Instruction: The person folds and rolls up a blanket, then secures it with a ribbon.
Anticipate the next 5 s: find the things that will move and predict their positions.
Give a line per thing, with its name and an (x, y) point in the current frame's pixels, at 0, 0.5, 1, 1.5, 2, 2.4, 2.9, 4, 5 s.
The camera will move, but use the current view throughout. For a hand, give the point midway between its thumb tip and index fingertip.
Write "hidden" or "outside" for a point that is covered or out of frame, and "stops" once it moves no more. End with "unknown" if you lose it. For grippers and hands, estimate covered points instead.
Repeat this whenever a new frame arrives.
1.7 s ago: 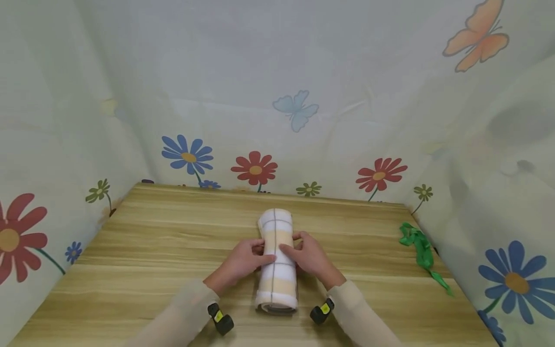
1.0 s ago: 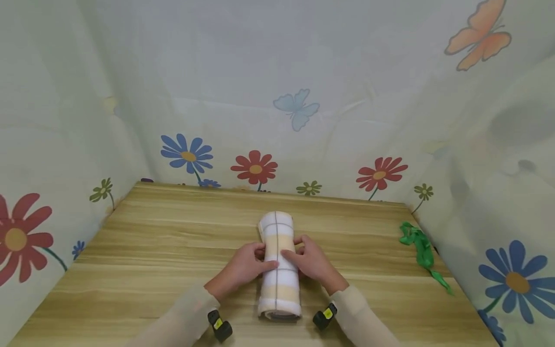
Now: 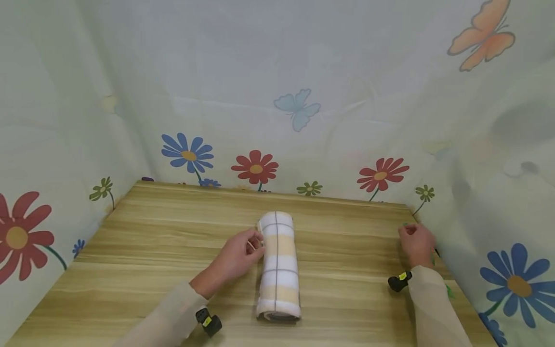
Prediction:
green ribbon: (412, 231) (416, 238) (410, 231) (368, 209) (329, 199) (315, 210) (291, 227) (281, 211) (280, 204)
left hand: (259, 243) (263, 250) (266, 254) (268, 256) (268, 232) (290, 194) (299, 181) (236, 208) (178, 196)
right hand: (394, 227) (419, 248) (412, 234) (367, 201) (330, 195) (302, 181) (283, 176) (326, 215) (382, 204)

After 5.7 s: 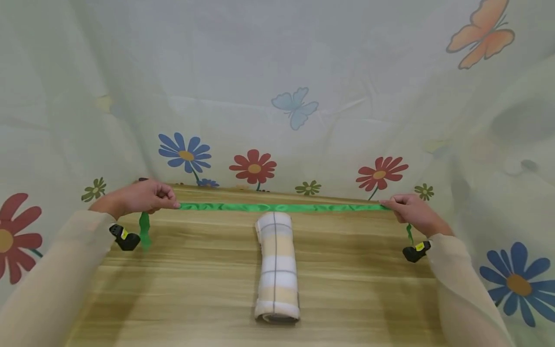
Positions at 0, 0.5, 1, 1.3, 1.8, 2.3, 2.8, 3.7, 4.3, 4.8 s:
rolled white and beige plaid blanket: (277, 266) (277, 266) (277, 266) (277, 266) (277, 266) (277, 266) (277, 266) (277, 266) (279, 280) (283, 233)
green ribbon: (277, 207) (276, 202) (258, 211) (258, 211) stops
left hand: (174, 207) (184, 199) (175, 204) (171, 207) (167, 206) (162, 204) (152, 201) (251, 250) (266, 265) (269, 227)
right hand: (381, 208) (361, 208) (359, 219) (361, 219) (368, 220) (374, 222) (379, 214) (299, 242) (282, 260) (287, 224)

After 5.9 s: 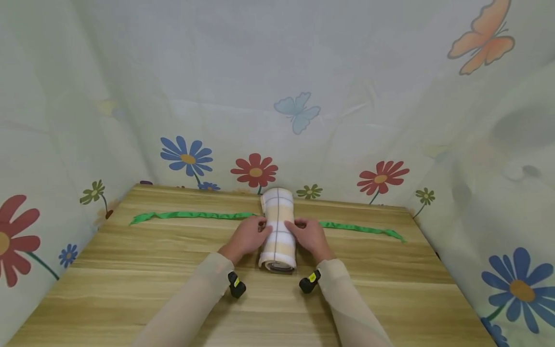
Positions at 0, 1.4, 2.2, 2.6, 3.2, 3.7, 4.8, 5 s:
rolled white and beige plaid blanket: (278, 228) (279, 229) (280, 229) (279, 239) (280, 274) (280, 280) stops
green ribbon: (255, 216) (261, 219) (262, 221) (262, 230) (261, 260) (259, 268) stops
left hand: (265, 222) (262, 225) (263, 226) (262, 236) (262, 269) (249, 261) (236, 262) (232, 260)
right hand: (283, 221) (285, 225) (286, 230) (286, 237) (291, 272) (300, 261) (309, 270) (314, 268)

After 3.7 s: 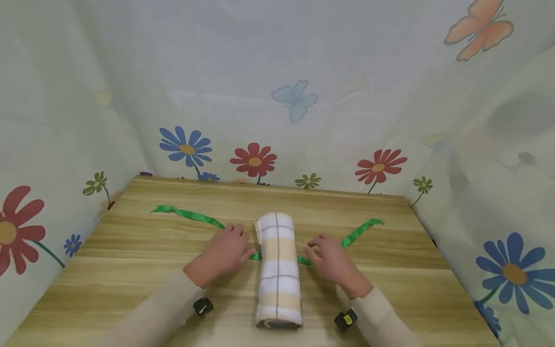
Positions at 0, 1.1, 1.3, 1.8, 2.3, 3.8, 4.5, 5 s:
left hand: (248, 249) (236, 251) (231, 249) (212, 243) (201, 232) (128, 240) (123, 247) (117, 255)
right hand: (298, 249) (307, 257) (312, 255) (345, 246) (364, 245) (397, 249) stops

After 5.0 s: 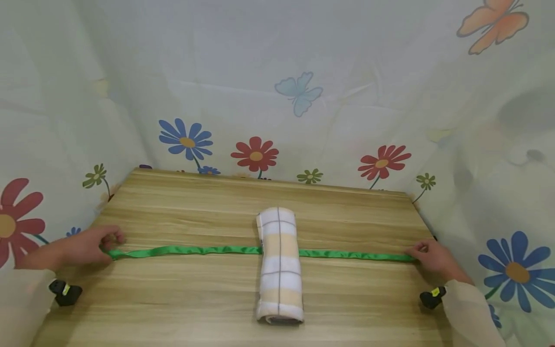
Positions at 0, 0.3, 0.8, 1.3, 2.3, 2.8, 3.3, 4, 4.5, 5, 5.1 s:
left hand: (117, 249) (131, 243) (170, 247) (174, 244) (173, 246) (164, 242) (147, 235) (144, 213) (168, 182) (230, 177) (240, 177)
right hand: (401, 249) (396, 241) (342, 245) (317, 252) (322, 251) (325, 251) (325, 250) (332, 248) (346, 251) (360, 255) (362, 255)

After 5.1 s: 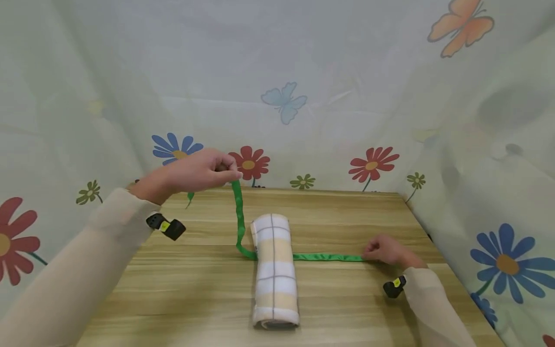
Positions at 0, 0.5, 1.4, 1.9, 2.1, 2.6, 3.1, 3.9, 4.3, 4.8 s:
green ribbon: (254, 256) (256, 252) (260, 249) (272, 249) (272, 248) (273, 248) (273, 248) (263, 248) (305, 263) (286, 254)
left hand: (229, 181) (281, 188) (353, 248) (348, 287) (344, 292) (354, 299) (360, 299) (302, 261) (301, 250) (272, 230)
right hand: (356, 255) (359, 255) (361, 241) (361, 239) (360, 239) (359, 238) (358, 231) (302, 196) (273, 196) (247, 204)

